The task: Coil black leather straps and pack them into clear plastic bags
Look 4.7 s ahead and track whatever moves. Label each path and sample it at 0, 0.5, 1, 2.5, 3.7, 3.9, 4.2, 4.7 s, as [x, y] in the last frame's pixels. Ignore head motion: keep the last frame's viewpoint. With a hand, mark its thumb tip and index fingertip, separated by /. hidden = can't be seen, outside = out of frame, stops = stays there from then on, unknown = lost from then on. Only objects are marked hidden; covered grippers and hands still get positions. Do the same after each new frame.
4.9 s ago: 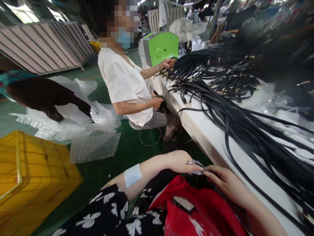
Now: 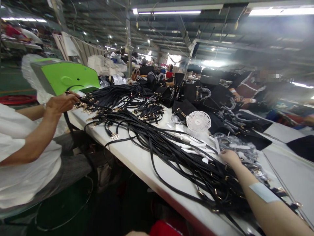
white serrated plastic tie: hidden [165, 235] outside outside outside stops
right hand: [218, 153]/[221, 155] [166, 229]/[162, 232] outside outside outside outside outside outside

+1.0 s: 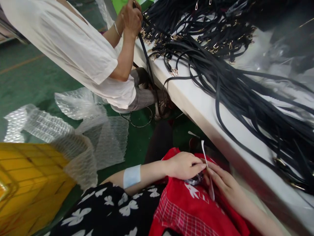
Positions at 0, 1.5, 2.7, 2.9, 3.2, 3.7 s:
white serrated plastic tie: [208, 169] [205, 164] [202, 162] stops
left hand: [206, 166]/[200, 174] [204, 168]/[201, 173] [201, 168]/[202, 173] stops
right hand: [208, 170]/[198, 168] [206, 172]/[197, 159] [204, 169]/[196, 157] stops

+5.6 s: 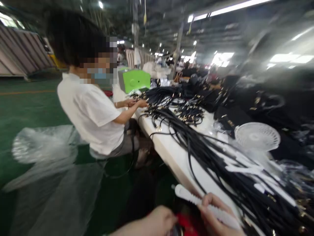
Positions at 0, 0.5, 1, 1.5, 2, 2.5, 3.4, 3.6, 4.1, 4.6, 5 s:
coiled black strap in clear plastic bag: [177, 230] outside outside outside outside outside outside outside [192, 212] [190, 203] [192, 206]
white serrated plastic tie: [206, 206] outside outside outside [187, 230] [189, 230] [190, 212] [191, 218] [198, 194] [202, 200] [206, 194]
left hand: [181, 215]/[180, 221] [180, 214]/[181, 226] [181, 216]/[181, 226] [182, 217]/[183, 226] [186, 226]/outside outside [190, 215]/[181, 229] [190, 207]/[185, 221] [191, 180]/[186, 186] [183, 200]/[188, 197] [193, 205]/[193, 192]
right hand: [201, 207]/[202, 213] outside outside outside/[175, 235] [186, 227]/[188, 232] [185, 223]/[183, 227] [192, 217]/[188, 212] [198, 204]/[200, 223] [198, 209]/[201, 189] [196, 209]/[194, 202] [205, 213]/[195, 196]

